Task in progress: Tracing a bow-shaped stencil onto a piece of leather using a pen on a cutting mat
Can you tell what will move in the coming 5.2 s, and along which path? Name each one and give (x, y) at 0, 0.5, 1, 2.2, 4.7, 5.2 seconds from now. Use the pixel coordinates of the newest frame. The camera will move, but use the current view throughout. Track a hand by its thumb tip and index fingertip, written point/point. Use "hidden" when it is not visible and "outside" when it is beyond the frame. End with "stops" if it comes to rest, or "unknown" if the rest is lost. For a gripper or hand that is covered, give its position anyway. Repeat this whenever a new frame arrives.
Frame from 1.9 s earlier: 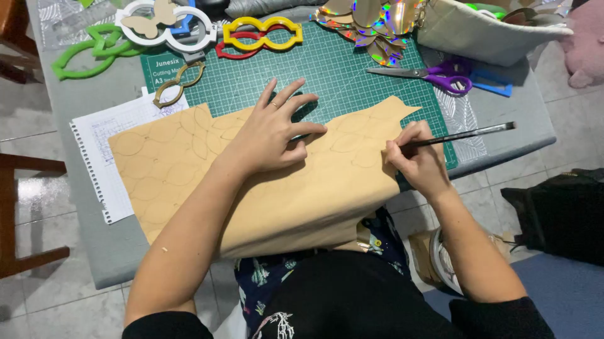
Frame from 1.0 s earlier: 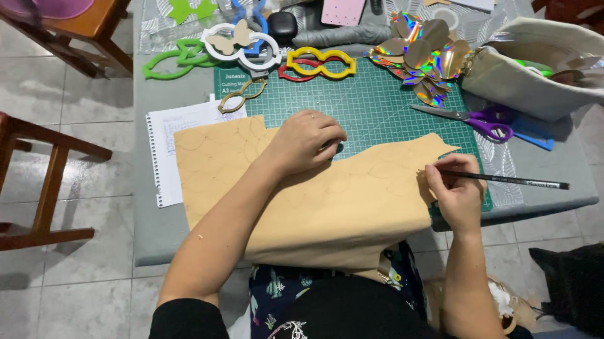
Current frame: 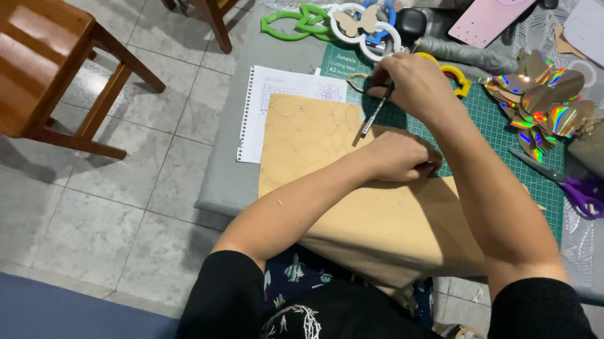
black pencil: (377, 111) (338, 99) (333, 61) (336, 50) hidden (550, 232)
white notebook sheet: (288, 104) (287, 106) (293, 81) stops
left hand: (421, 169)/(429, 169) (429, 161)/(415, 162) (433, 162)/(417, 164) (415, 239)/(413, 245) (423, 219)/(431, 219) (428, 206)/(441, 206)
right hand: (373, 93)/(378, 78) (330, 94)/(339, 80) (324, 38)/(338, 23) (289, 59)/(305, 61) unknown

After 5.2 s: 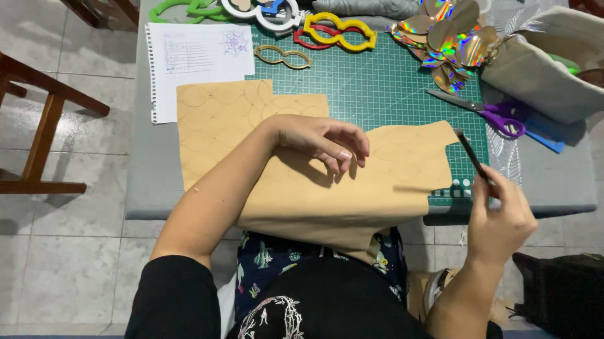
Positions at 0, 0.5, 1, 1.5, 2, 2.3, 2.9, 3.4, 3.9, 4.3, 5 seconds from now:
black pencil: (474, 158) (459, 120) stops
red pointed bow stencil: hidden hidden hidden hidden hidden hidden outside (559, 95) (429, 156) (422, 145) (365, 182)
cream fabric pouch: (547, 68) (547, 68) (538, 91) (537, 91) (541, 92) (542, 93) (549, 73) stops
left hand: (348, 159)/(363, 157) (356, 145)/(370, 144) (361, 145)/(374, 143) (360, 142)/(372, 141) (364, 144)/(375, 142) (362, 148)/(375, 144) (363, 148)/(376, 145) (362, 147)/(375, 143) (367, 137)/(379, 127) (348, 171)/(351, 152) (337, 208)/(331, 177)
right hand: (482, 174)/(484, 169) outside (577, 109)/(571, 105) (558, 112)/(578, 113) (559, 116)/(584, 97) (577, 114)/(571, 96) outside (589, 120)/(590, 98) (487, 187)/(485, 166) (433, 154)/(433, 140) (393, 186)/(393, 155)

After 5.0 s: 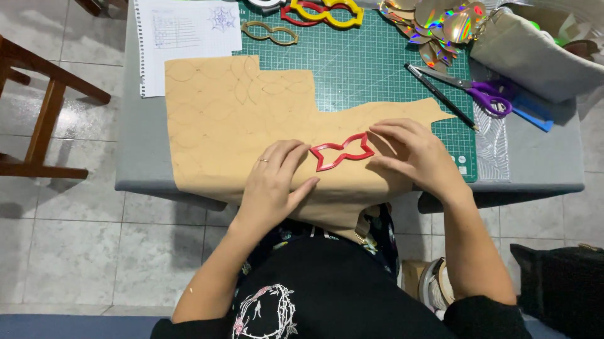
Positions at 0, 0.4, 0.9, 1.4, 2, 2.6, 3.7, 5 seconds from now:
red pointed bow stencil: (342, 152) (344, 145) (351, 145) stops
left hand: (315, 178)/(307, 147) (327, 159)/(318, 135) (331, 160)/(322, 136) (332, 160)/(323, 138) (334, 162)/(324, 141) (335, 162)/(326, 141) (329, 158)/(320, 138) (340, 158)/(331, 142)
right hand: (370, 157)/(371, 127) (370, 154)/(371, 130) (375, 153)/(377, 129) (375, 154)/(377, 129) (377, 153)/(378, 129) (378, 155)/(379, 130) (374, 155)/(377, 130) (432, 115)/(444, 93)

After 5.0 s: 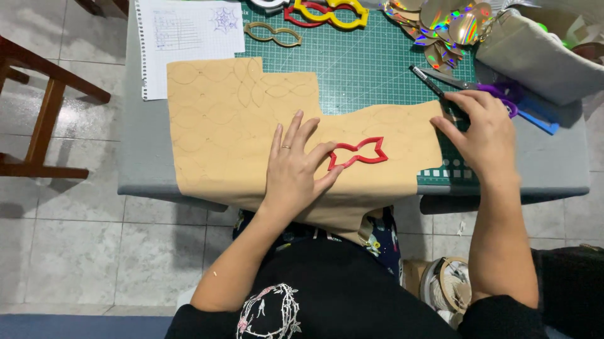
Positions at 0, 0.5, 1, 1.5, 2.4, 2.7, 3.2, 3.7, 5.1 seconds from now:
black pencil: (440, 93) (449, 100) (433, 133) (417, 126) (407, 136) (397, 139) (389, 154) (394, 152) (395, 106)
right hand: (435, 119)/(447, 98) (454, 106)/(458, 101) (399, 124)/(398, 121) (387, 131)/(387, 127) (359, 139)/(373, 137) (349, 143)/(366, 143) (342, 148)/(358, 148) (349, 147)/(364, 149) (361, 135)/(371, 128)

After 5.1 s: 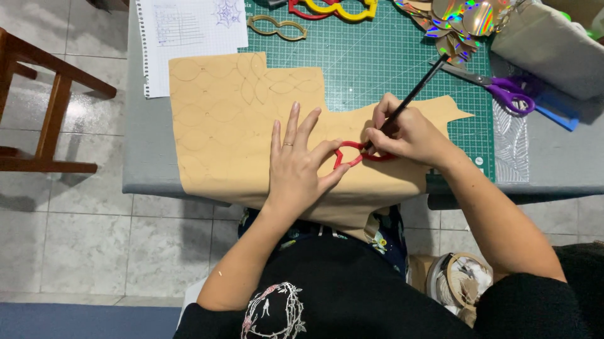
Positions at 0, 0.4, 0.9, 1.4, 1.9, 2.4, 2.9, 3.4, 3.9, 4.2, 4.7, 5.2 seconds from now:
black pencil: (406, 103) (422, 104) (429, 124) (400, 138) (423, 144) (444, 118) (440, 144) (449, 147) (412, 156) (445, 149) (366, 170) (358, 164)
red pointed bow stencil: (363, 152) (364, 150) (363, 152) (361, 152) (363, 152) (365, 151) (364, 151) (364, 151) (364, 152) (404, 108) (315, 162) (307, 159)
left hand: (349, 165)/(339, 144) (349, 166)/(339, 145) (349, 166)/(338, 146) (348, 167)/(339, 145) (349, 167)/(340, 146) (349, 167)/(340, 146) (351, 165)/(340, 146) (351, 165)/(340, 146) (346, 175)/(338, 139) (282, 172)/(264, 136) (284, 184)/(268, 147) (296, 177)/(281, 149)
right hand: (369, 132)/(379, 125) (385, 135)/(396, 127) (375, 134)/(391, 129) (353, 144)/(366, 140) (371, 144)/(386, 144) (394, 128)/(408, 125) (390, 137)/(406, 140) (398, 142)/(413, 146) (385, 158)/(389, 129) (424, 130)/(433, 103) (341, 168)/(342, 141) (330, 167)/(330, 141)

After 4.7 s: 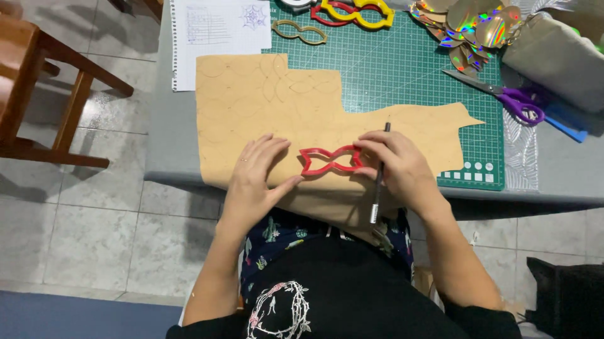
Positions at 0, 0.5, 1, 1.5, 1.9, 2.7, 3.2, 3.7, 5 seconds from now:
black pencil: (381, 170) (373, 164) (377, 164) (377, 163) (378, 163) (381, 165) (381, 165) (427, 144) (371, 148)
left hand: (302, 180)/(289, 143) (313, 174)/(300, 146) (314, 174)/(301, 146) (315, 169)/(301, 143) (317, 170)/(302, 144) (319, 173)/(305, 150) (319, 171)/(308, 149) (318, 173)/(307, 151) (316, 175)/(308, 153)
right hand: (356, 168)/(359, 142) (346, 166)/(347, 141) (351, 167)/(350, 142) (351, 164)/(352, 139) (351, 164)/(352, 140) (353, 168)/(354, 143) (353, 168)/(353, 144) (377, 134)/(377, 130) (319, 155)/(331, 156)

